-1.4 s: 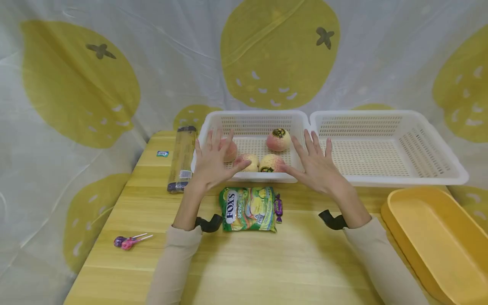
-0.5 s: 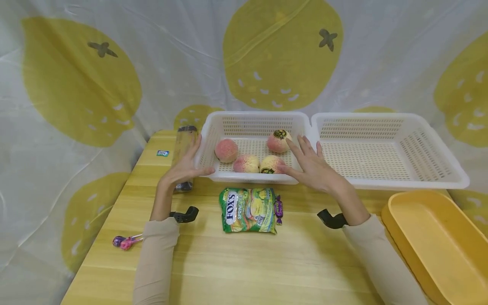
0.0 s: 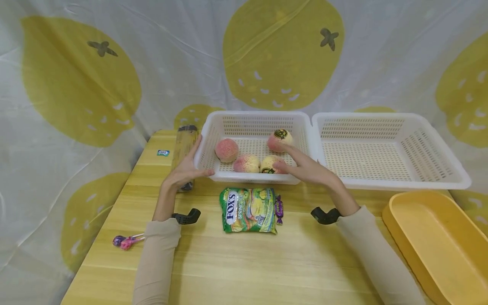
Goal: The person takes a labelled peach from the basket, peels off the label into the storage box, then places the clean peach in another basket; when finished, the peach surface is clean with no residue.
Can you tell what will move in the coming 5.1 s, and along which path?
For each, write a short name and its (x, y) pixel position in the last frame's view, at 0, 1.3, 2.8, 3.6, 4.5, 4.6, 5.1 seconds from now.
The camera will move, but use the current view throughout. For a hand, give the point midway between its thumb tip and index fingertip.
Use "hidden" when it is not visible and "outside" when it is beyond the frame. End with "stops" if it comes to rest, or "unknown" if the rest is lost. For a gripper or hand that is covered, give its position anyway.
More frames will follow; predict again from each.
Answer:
pink and yellow peach: (271, 165) (271, 163) (310, 204) (311, 209) (308, 209) stops
black and gold sticker label: (268, 170) (266, 168) (306, 203) stops
left hand: (200, 153) (202, 151) (202, 150) (195, 146) (297, 201) (298, 204) (301, 206)
right hand: (267, 152) (262, 162) (309, 194) (309, 197) stops

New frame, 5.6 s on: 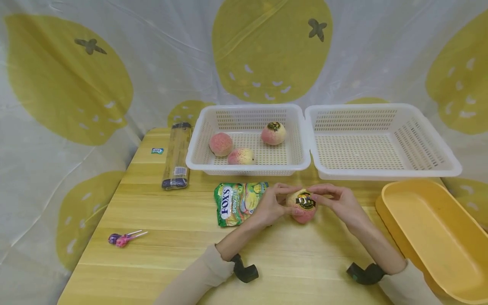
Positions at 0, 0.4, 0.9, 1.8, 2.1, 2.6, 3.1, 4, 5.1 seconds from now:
black and gold sticker label: (306, 201) (306, 202) (307, 203) (307, 202) (307, 202) (306, 200) (306, 200) (337, 188) (415, 197)
right hand: (305, 194) (305, 195) (305, 194) (307, 195) (308, 195) (309, 197) (307, 196) (339, 184) (412, 191)

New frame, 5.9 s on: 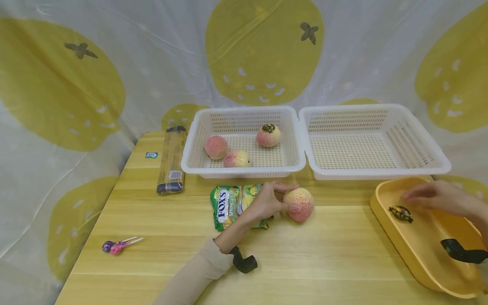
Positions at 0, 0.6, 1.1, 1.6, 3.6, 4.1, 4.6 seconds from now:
pink and yellow peach: (299, 204) (299, 205) (300, 205) (300, 205) (350, 143) stops
left hand: (292, 199) (294, 198) (294, 199) (295, 199) (287, 138) (190, 139) (191, 149)
right hand: (401, 200) (420, 164) (428, 140) (431, 145) unknown

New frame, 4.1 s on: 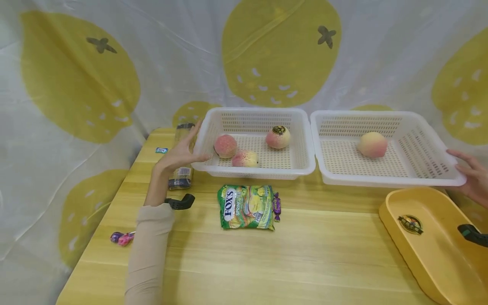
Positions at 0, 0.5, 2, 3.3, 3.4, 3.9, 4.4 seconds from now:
pink and yellow peach: (278, 137) (278, 137) (278, 138) (272, 143) (271, 145) (270, 148) (271, 140)
black and gold sticker label: (279, 130) (279, 130) (279, 129) (274, 137) (272, 139) (269, 140) (273, 134)
left hand: (202, 137) (201, 147) stops

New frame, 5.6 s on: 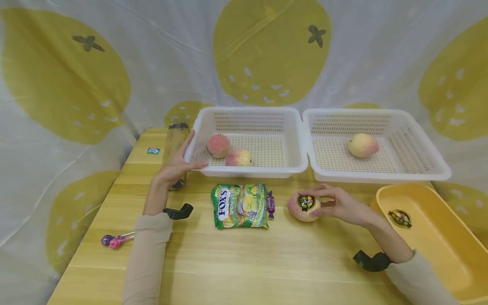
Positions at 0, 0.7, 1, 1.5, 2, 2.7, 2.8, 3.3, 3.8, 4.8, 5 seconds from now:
black and gold sticker label: (306, 202) (305, 201) (303, 201) (307, 204) (311, 209) (312, 207) (311, 207) (313, 209) (313, 207) (314, 206) (325, 202)
left hand: (193, 147) (244, 169) (291, 196) (299, 203) (302, 204) (301, 205) (301, 206) (304, 207) (303, 206) stops
right hand: (301, 204) (301, 203) (301, 203) (303, 204) (305, 201) (307, 201) (308, 201) (310, 201) (310, 201) (314, 201) (326, 198)

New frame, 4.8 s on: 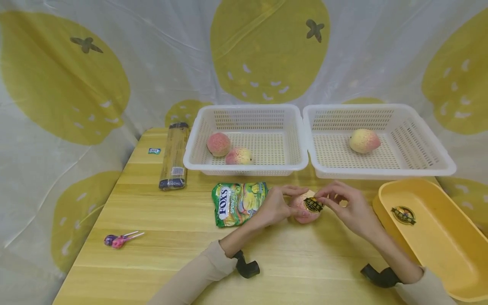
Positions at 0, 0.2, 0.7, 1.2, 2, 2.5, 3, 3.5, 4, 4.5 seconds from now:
pink and yellow peach: (306, 207) (305, 206) (306, 206) (306, 206) (307, 206) (307, 206) (306, 206) (333, 186) (336, 149) (346, 152)
black and gold sticker label: (313, 204) (324, 200) (402, 196) (407, 202) (397, 203) stops
left hand: (303, 202) (301, 202) (302, 202) (301, 201) (302, 201) (303, 201) (302, 202) (326, 181) (332, 146) (324, 147)
right hand: (314, 199) (327, 196) (402, 187) (407, 194) (420, 171) (439, 140) (438, 147) stops

